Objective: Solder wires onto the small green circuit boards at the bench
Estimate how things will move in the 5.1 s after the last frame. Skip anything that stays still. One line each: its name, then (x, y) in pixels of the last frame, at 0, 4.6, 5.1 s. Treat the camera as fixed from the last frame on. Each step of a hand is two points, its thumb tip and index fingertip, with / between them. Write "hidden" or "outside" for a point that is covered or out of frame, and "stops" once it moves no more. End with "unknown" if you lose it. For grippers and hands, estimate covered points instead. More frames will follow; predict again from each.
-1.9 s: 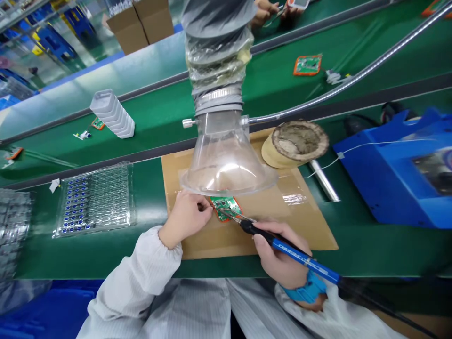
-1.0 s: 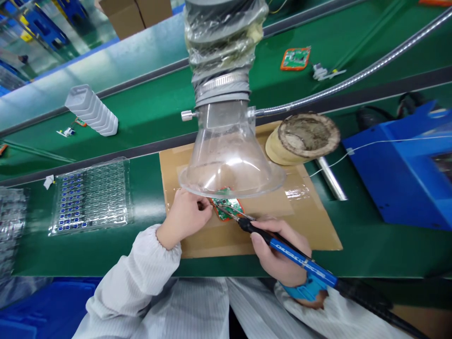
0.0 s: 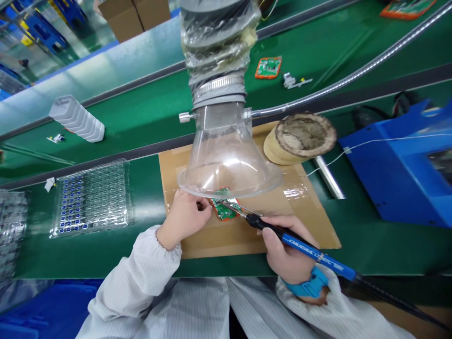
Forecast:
blue soldering iron: (297, 244) hidden (286, 237)
green circuit board in orange case: (226, 207) (71, 137) (71, 137)
green circuit board in orange case: (268, 67) (162, 94) (131, 178)
left hand: (206, 207)/(206, 213) (185, 112)/(183, 111) (149, 176)/(150, 186)

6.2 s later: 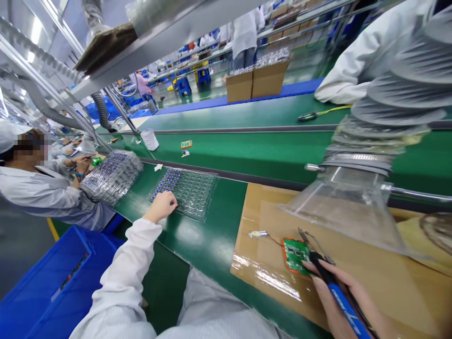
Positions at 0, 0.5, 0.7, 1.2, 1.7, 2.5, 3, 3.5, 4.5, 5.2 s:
blue soldering iron: (335, 294) (335, 296) (335, 288) (349, 290) (417, 336) (391, 310) (393, 301) (380, 295) (421, 330) (422, 332)
green circuit board in orange case: (297, 256) (303, 250) (311, 247) (318, 247) (318, 250) (333, 249) (331, 247) (327, 246) (323, 246) (320, 250)
small blue wired component: hidden (257, 230) (263, 229) (276, 228) (288, 228) hidden hidden hidden (286, 228) (284, 234)
left hand: (176, 204)/(175, 206) (274, 237)/(271, 239) (297, 240)/(292, 244) (298, 240)/(293, 243) (296, 232)/(295, 235) (314, 250)/(312, 253) (321, 255)/(317, 258) (318, 253)/(316, 258) (307, 233)/(315, 235) (298, 238)/(298, 240)
right hand: (312, 274)/(316, 258) (313, 270)/(316, 255) (321, 268)/(321, 252) (328, 267)/(332, 253) (368, 296)/(371, 289) (347, 275)/(363, 267) (340, 259)/(359, 259) (334, 257)/(350, 255) (363, 284)/(368, 277) (363, 292)/(369, 288)

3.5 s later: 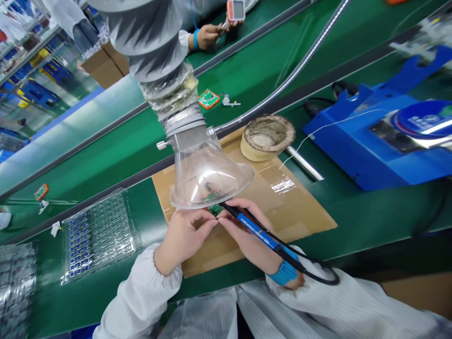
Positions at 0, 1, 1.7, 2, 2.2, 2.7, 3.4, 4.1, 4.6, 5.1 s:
blue soldering iron: (251, 226) (275, 232) (275, 237) (270, 237) (269, 236) (268, 236) (268, 236) (267, 238) (269, 240) (284, 230)
green circuit board in orange case: (215, 209) (204, 204) (196, 204) stops
left hand: (215, 219)/(216, 224) (204, 203)/(209, 201) (204, 210)/(205, 212) stops
right hand: (222, 218)/(228, 206) (244, 221)/(243, 213) (247, 229)/(246, 225) (242, 227)/(241, 223) (241, 226)/(240, 223) (240, 225)/(238, 222) (241, 225)/(240, 222) (238, 226)/(238, 223) (238, 228)/(238, 224) (250, 222)/(251, 217)

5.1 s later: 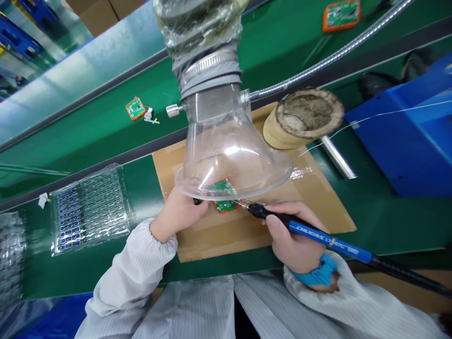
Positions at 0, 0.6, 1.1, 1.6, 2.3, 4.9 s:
blue soldering iron: (307, 231) (327, 224) (325, 227) (323, 230) (285, 217) hidden
green circuit board in orange case: (224, 196) (225, 196) (56, 133) stops
green circuit board in orange case: (136, 108) (136, 108) (128, 132) (122, 148) (188, 234) hidden
small blue wired component: (197, 201) (193, 205) (45, 136) stops
left hand: (208, 196)/(211, 202) (202, 200)/(208, 199) (128, 110)/(127, 115) (122, 155)/(114, 164) (185, 199)/(172, 204) (87, 245)/(89, 247)
right hand: (263, 216)/(265, 211) (287, 209)/(287, 206) unknown

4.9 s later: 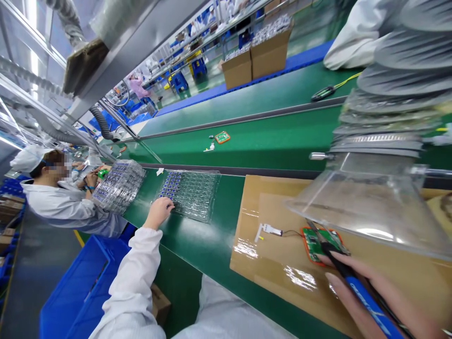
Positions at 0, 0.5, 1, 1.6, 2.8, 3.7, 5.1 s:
blue soldering iron: hidden (379, 308) (398, 303) outside outside (446, 338) outside
small blue wired component: (170, 207) (232, 234) (266, 230) (309, 225) (315, 222) stops
left hand: (174, 206)/(174, 208) (232, 225)/(224, 222) (336, 276)/(314, 272) (302, 234)/(296, 241) (312, 234)/(319, 235) (310, 233)/(326, 231) (308, 234)/(308, 234)

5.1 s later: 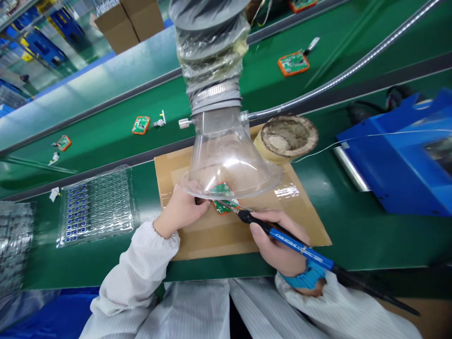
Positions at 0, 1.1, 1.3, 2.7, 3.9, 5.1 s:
blue soldering iron: (284, 238) (288, 230) (285, 226) (243, 230) (254, 237) (278, 238)
green circuit board in orange case: (224, 198) (183, 180) (153, 116) stops
green circuit board in orange case: (141, 124) (141, 124) hidden (212, 208) (209, 203) (216, 206)
small blue wired component: (198, 201) (162, 177) hidden (98, 134) stops
left hand: (209, 199)/(209, 199) (172, 169)/(166, 173) (140, 132)/(141, 134) (89, 238)/(91, 234) (214, 231)/(208, 233) (198, 209)/(197, 215)
right hand: (251, 221)/(252, 218) (261, 215)/(267, 201) (258, 219)/(268, 203) (226, 232)/(223, 211) (224, 231)/(230, 212) (248, 226)/(246, 222)

